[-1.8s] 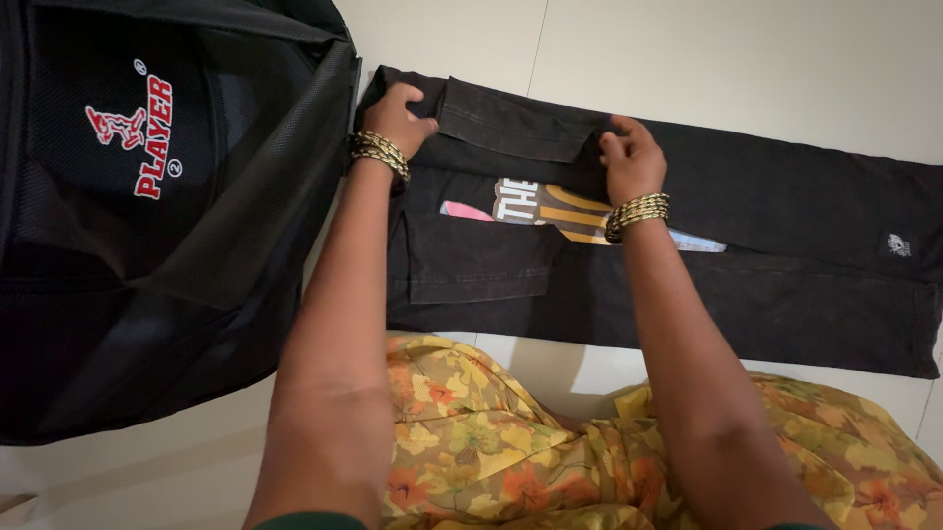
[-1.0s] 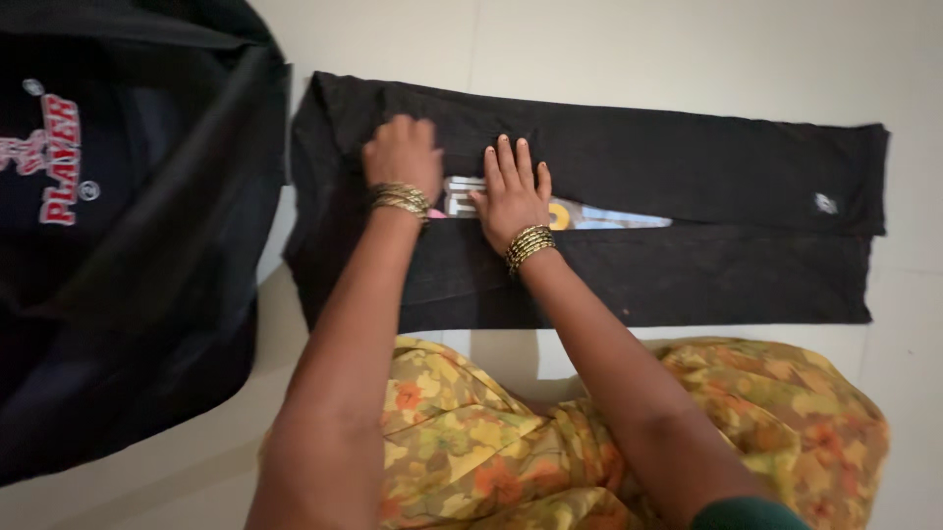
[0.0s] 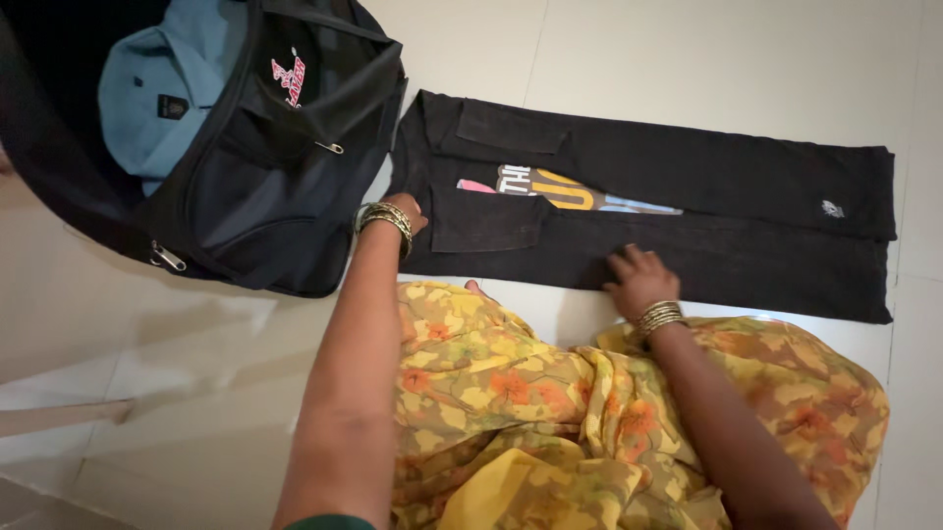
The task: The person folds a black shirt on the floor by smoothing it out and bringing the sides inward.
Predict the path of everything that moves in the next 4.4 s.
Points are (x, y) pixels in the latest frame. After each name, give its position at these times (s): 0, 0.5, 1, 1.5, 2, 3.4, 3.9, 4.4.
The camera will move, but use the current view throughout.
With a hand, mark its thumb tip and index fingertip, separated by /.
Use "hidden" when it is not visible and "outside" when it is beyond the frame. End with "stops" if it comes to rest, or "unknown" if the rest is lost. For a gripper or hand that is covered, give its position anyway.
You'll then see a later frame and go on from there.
black printed T-shirt: (619, 206) (624, 208) (606, 207) (587, 205) (601, 209) (606, 194) (604, 185) (598, 184)
left hand: (424, 221)/(415, 214) (438, 237)/(434, 234) (453, 230)/(446, 232) (434, 185)/(439, 184) (456, 222)/(460, 215) (491, 264)/(461, 197) (500, 257)/(467, 178) (487, 258)/(456, 179)
right hand: (608, 289)/(614, 257) (516, 253)/(523, 226) (523, 239)/(525, 221) (527, 184)/(526, 171) (461, 281)/(452, 250) (752, 224)/(791, 217) (867, 245)/(899, 240) (870, 241)/(889, 241)

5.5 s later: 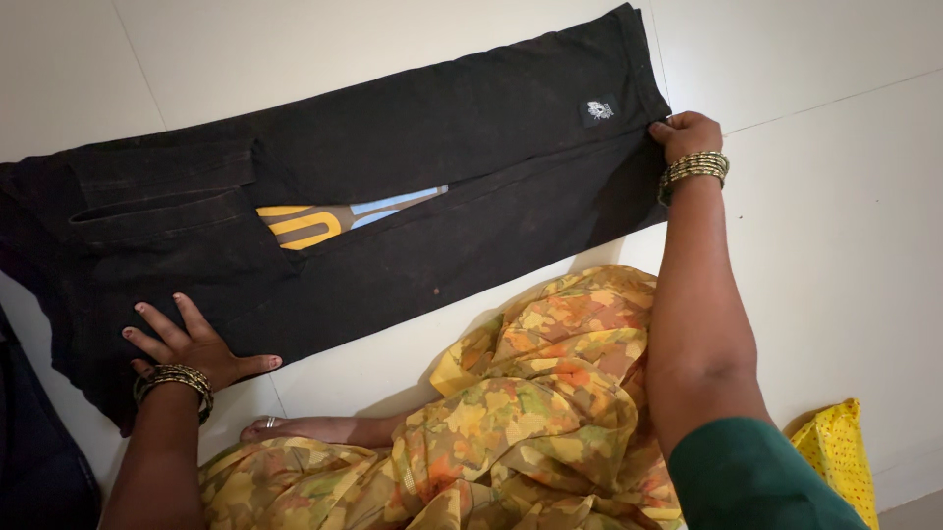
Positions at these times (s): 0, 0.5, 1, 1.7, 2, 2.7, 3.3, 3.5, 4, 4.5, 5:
black printed T-shirt: (354, 216) (351, 216) (347, 213) (353, 209) (348, 210) (349, 216) (350, 213) (350, 211) (344, 223) (351, 215) (337, 233)
left hand: (278, 363)/(179, 295) (276, 364)/(176, 295) (271, 361)/(167, 292) (272, 360)/(170, 293) (270, 360)/(163, 295) (267, 367)/(160, 299) (267, 368)/(159, 302) (271, 366)/(162, 300) (268, 367)/(157, 300) (273, 359)/(162, 290) (262, 374)/(155, 312)
right hand: (653, 130)/(664, 132) (664, 110)/(680, 109) (571, 95)/(562, 100) (570, 49)/(596, 9) (627, 38)/(657, 8) (658, 12)/(666, 8) outside outside (319, 189)/(322, 119) (588, 83)/(616, 48) (456, 210)/(494, 177)

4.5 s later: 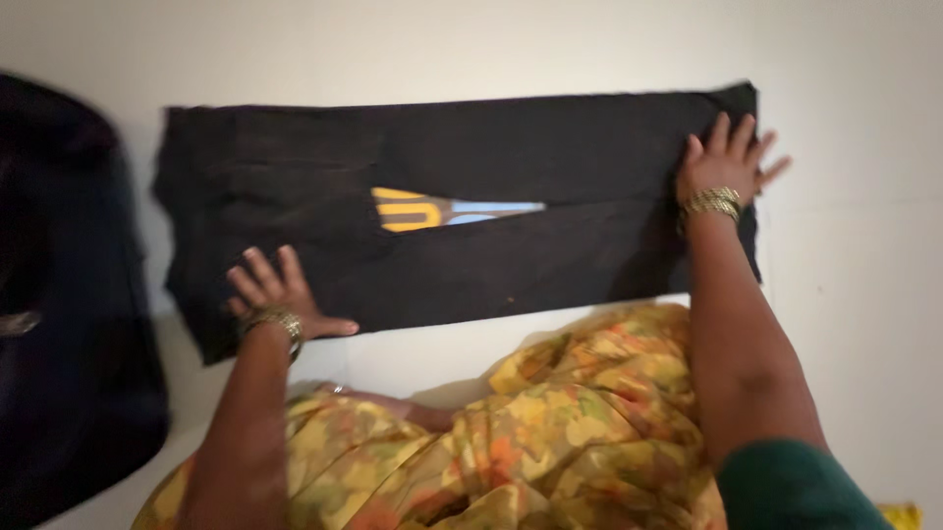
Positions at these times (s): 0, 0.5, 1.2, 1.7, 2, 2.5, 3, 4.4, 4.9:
black printed T-shirt: (457, 213) (439, 227) (433, 241) (423, 243) (422, 242) (424, 237) (426, 233) (420, 233) (416, 236)
left hand: (354, 331)/(278, 247) (342, 343)/(268, 265) (233, 362)/(214, 346) (215, 367)/(206, 365) (205, 361)/(199, 357) (197, 384)/(206, 362) (298, 357)/(296, 329) (219, 364)/(208, 366) (197, 361)/(195, 360)
right hand: (695, 136)/(727, 111) (547, 229)/(587, 206) (444, 319)/(438, 280) (442, 320)/(439, 282) (443, 316)/(441, 279) (444, 312)/(442, 276) stops

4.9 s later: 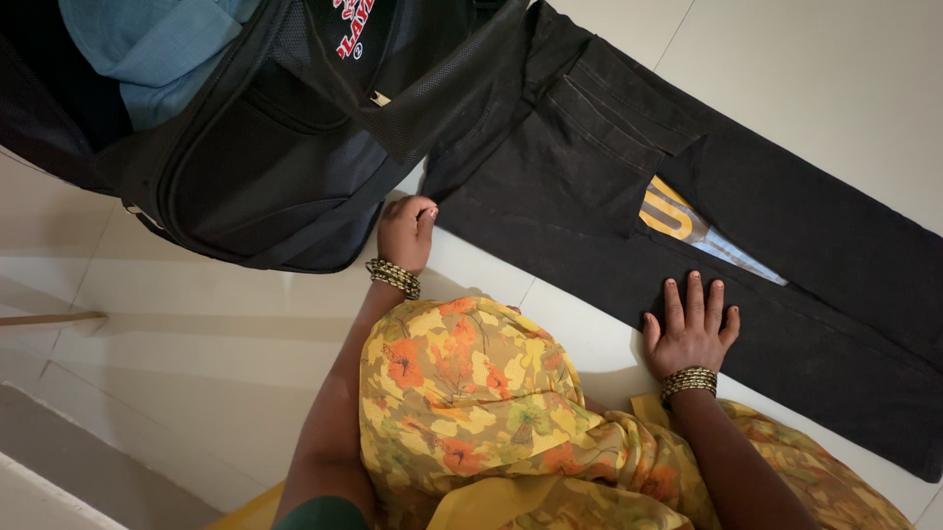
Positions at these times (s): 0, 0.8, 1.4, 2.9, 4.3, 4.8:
left hand: (434, 210)/(432, 209) (421, 221)/(431, 214) (493, 209)/(473, 156) (549, 92)/(520, 40) (519, 193)/(525, 195) (608, 78)/(605, 76)

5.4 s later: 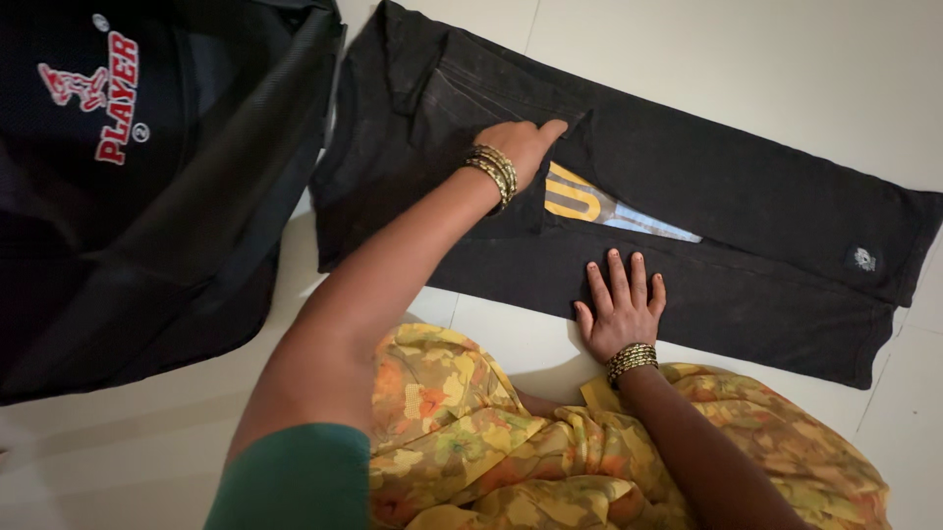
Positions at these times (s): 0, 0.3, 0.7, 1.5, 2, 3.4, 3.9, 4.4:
left hand: (539, 149)/(554, 131) (541, 128)/(537, 129) (510, 255)/(513, 224) (479, 201)/(476, 140) (506, 250)/(523, 198) (478, 169)/(466, 105) (515, 251)/(507, 188) (504, 261)/(505, 200)
right hand: (580, 303)/(593, 265) (580, 303)/(594, 265) (582, 302)/(596, 264) (583, 303)/(596, 265) (585, 304)/(599, 266) (586, 307)/(600, 269) (586, 309)/(599, 270) (534, 312)/(545, 266)

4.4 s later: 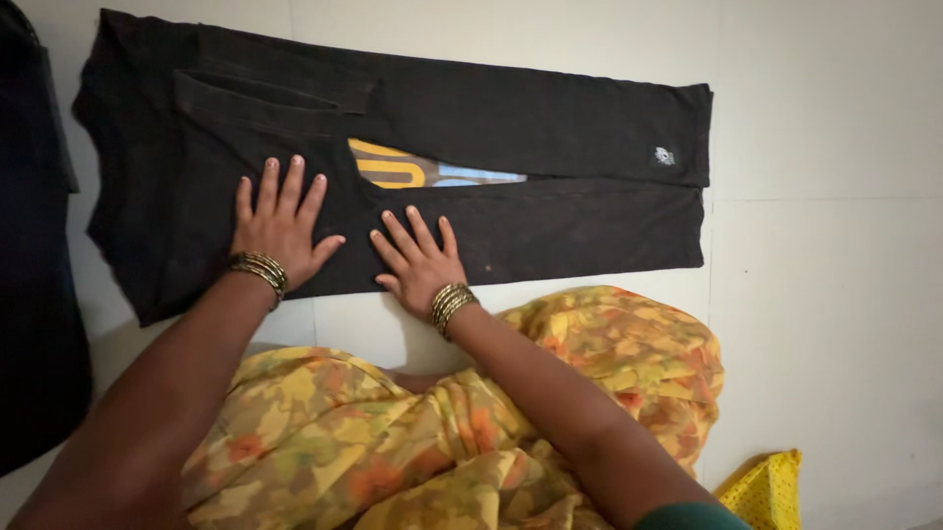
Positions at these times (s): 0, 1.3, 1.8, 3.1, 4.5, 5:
left hand: (340, 237)/(319, 175) (401, 222)/(353, 185) (403, 223)/(354, 185) (400, 219)/(354, 180) (395, 208)/(348, 167) (386, 233)/(348, 196)
right hand: (383, 277)/(380, 230) (688, 175)/(721, 180) (416, 112)/(436, 66) (697, 89)/(737, 74) (661, 218)/(677, 187) (635, 212)/(665, 185)

